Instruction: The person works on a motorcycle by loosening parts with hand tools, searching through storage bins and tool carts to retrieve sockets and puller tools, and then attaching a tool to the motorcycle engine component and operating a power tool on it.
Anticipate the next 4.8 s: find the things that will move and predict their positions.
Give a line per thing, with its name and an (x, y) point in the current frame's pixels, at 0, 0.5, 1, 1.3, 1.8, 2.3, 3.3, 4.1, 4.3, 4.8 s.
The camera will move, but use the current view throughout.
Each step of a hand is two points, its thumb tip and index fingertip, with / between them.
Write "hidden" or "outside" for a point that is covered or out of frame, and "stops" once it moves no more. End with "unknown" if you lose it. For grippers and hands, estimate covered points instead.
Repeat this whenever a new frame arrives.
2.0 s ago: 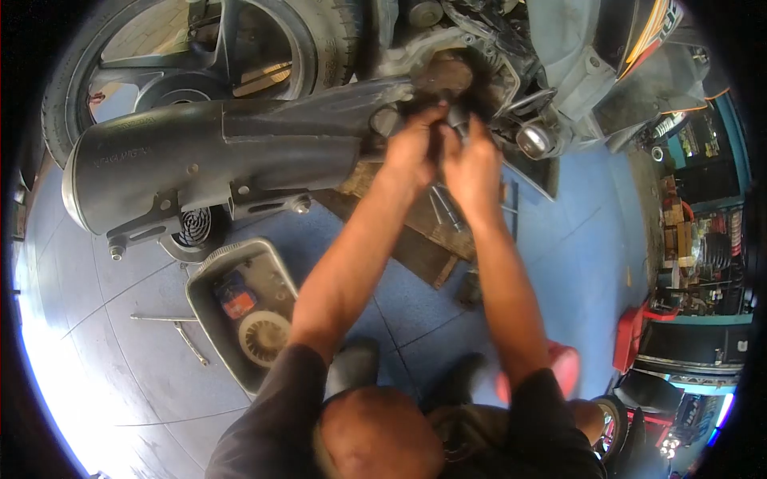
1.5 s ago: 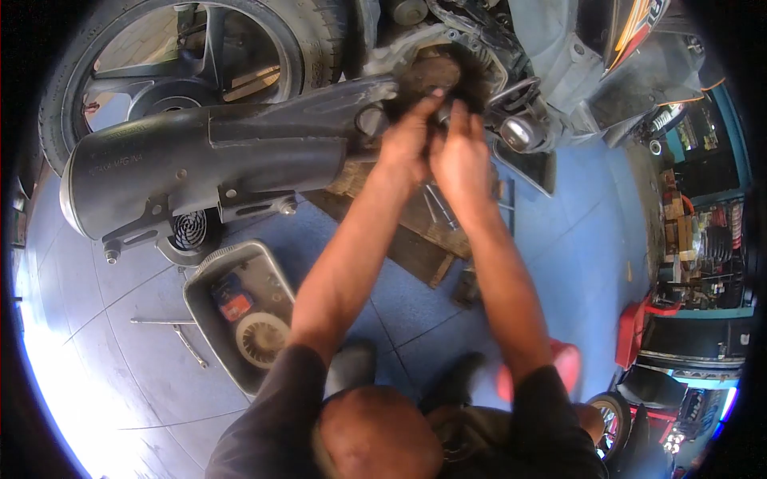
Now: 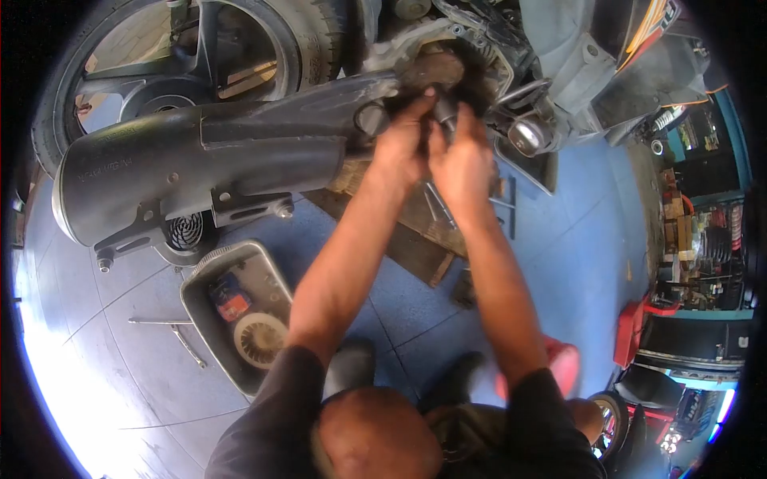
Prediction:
small dark metal socket tool: (446, 111) (447, 106) (434, 204) (413, 219) hidden hidden (724, 234) hidden hidden hidden
left hand: (433, 94)/(439, 92) (428, 93)/(438, 96) (437, 187)/(435, 180) (429, 224)/(419, 213) (405, 324)/(395, 316) unknown
right hand: (433, 123)/(462, 106) (437, 116)/(458, 108) (424, 215)/(437, 203) (423, 212)/(425, 209) (496, 264)/(496, 254) (616, 467)/(610, 467) (686, 363)/(680, 368) (710, 262)/(707, 268) (715, 239)/(712, 245) (706, 249)/(705, 253)

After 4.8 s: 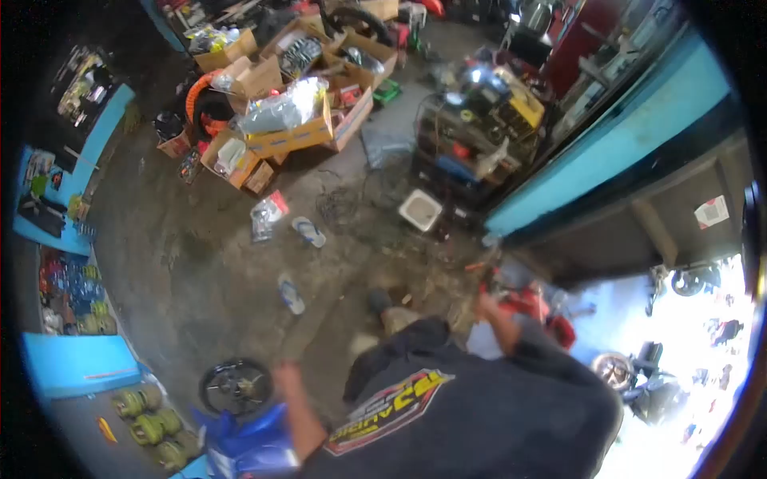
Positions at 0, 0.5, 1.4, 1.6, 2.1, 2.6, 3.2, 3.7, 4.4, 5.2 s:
left hand: (288, 361)/(289, 362) (256, 255)/(253, 260) (335, 63)/(331, 67) (359, 42)/(354, 45) (420, 0)/(418, 3) outside outside outside outside (327, 10)/(321, 12)
right hand: (467, 308)/(474, 307) (364, 161)/(375, 164) (414, 22)/(415, 25) (429, 10)/(433, 15) (466, 25)/(469, 30) (504, 23)/(504, 24) outside outside outside (331, 6)/(331, 6)

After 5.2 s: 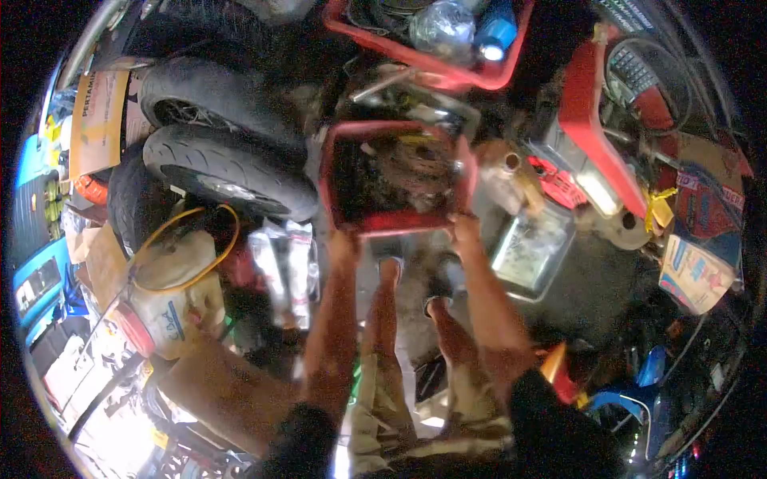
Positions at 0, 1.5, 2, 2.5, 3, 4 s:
red plastic bin with brake disc: (398, 177) (393, 234) (390, 234) (383, 237) stops
left hand: (363, 231)/(343, 210) (355, 265)/(354, 258) (346, 270)/(348, 269) (342, 255)/(341, 252) (332, 250)/(330, 248) (368, 315)/(363, 314)
right hand: (452, 212)/(452, 209) (436, 241)/(450, 213) (441, 231)/(448, 224) (438, 233)/(446, 234) (427, 254)/(436, 253) (424, 126)/(424, 119)

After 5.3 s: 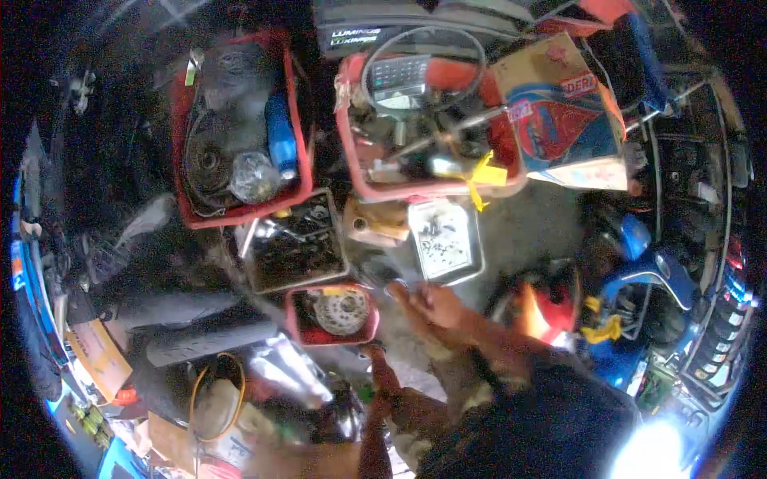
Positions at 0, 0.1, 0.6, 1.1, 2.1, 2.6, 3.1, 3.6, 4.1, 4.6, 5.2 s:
left hand: (387, 392)/(380, 390) (390, 393)/(382, 391) (394, 392)/(382, 391) (394, 395)/(377, 394) (431, 469)/(423, 466) (518, 430)/(518, 426) (524, 414)/(524, 408) outside/(486, 478) outside outside outside
right hand: (420, 303)/(421, 292) (443, 252)/(451, 237) (463, 193)/(468, 184) (472, 264)/(477, 252) (451, 404)/(450, 378) (437, 370)/(426, 359) outside outside outside outside outside

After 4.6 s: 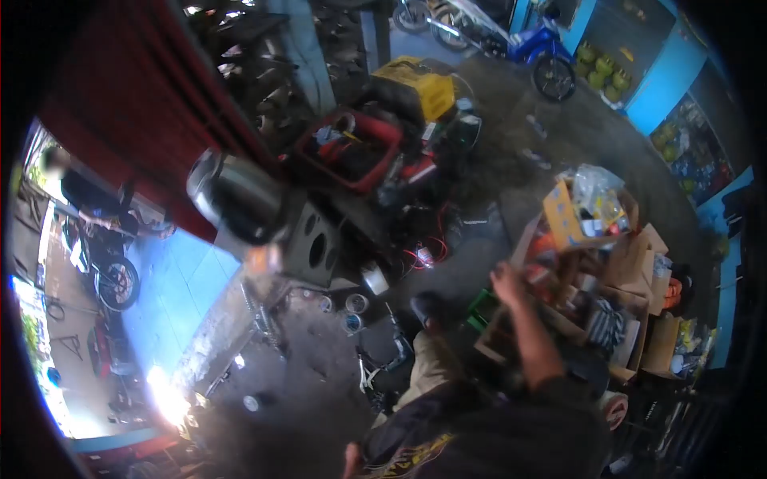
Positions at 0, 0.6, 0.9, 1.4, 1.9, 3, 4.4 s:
left hand: (361, 447)/(362, 445) (373, 404)/(375, 410) (380, 390)/(383, 397) (375, 383)/(374, 392) (368, 379)/(370, 389) (223, 422)/(230, 425) (128, 320)/(130, 324)
right hand: (491, 275)/(497, 267) (434, 65)/(443, 49) (426, 57)/(435, 51) (424, 53)/(435, 45) (417, 121)/(419, 111) (165, 331)/(167, 323) (157, 247)/(161, 244)

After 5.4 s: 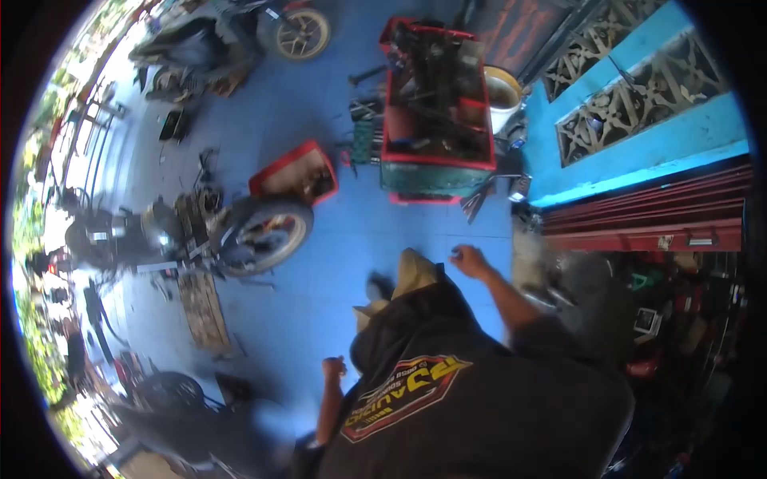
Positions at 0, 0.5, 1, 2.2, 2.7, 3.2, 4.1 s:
pink plastic container: (401, 123) (398, 112) (419, 128) (433, 140) stops
left hand: (342, 356)/(343, 363) (348, 146)/(341, 148) (378, 99)/(376, 103) (411, 48)/(408, 31) (474, 52)/(482, 55) (452, 49)/(458, 50) (482, 43)/(469, 41)
right hand: (451, 258)/(456, 250) (390, 126)/(418, 109) (411, 125)/(434, 116) (421, 125)/(445, 139) (376, 217)/(390, 231) (369, 215)/(377, 226) (350, 239)/(353, 252)

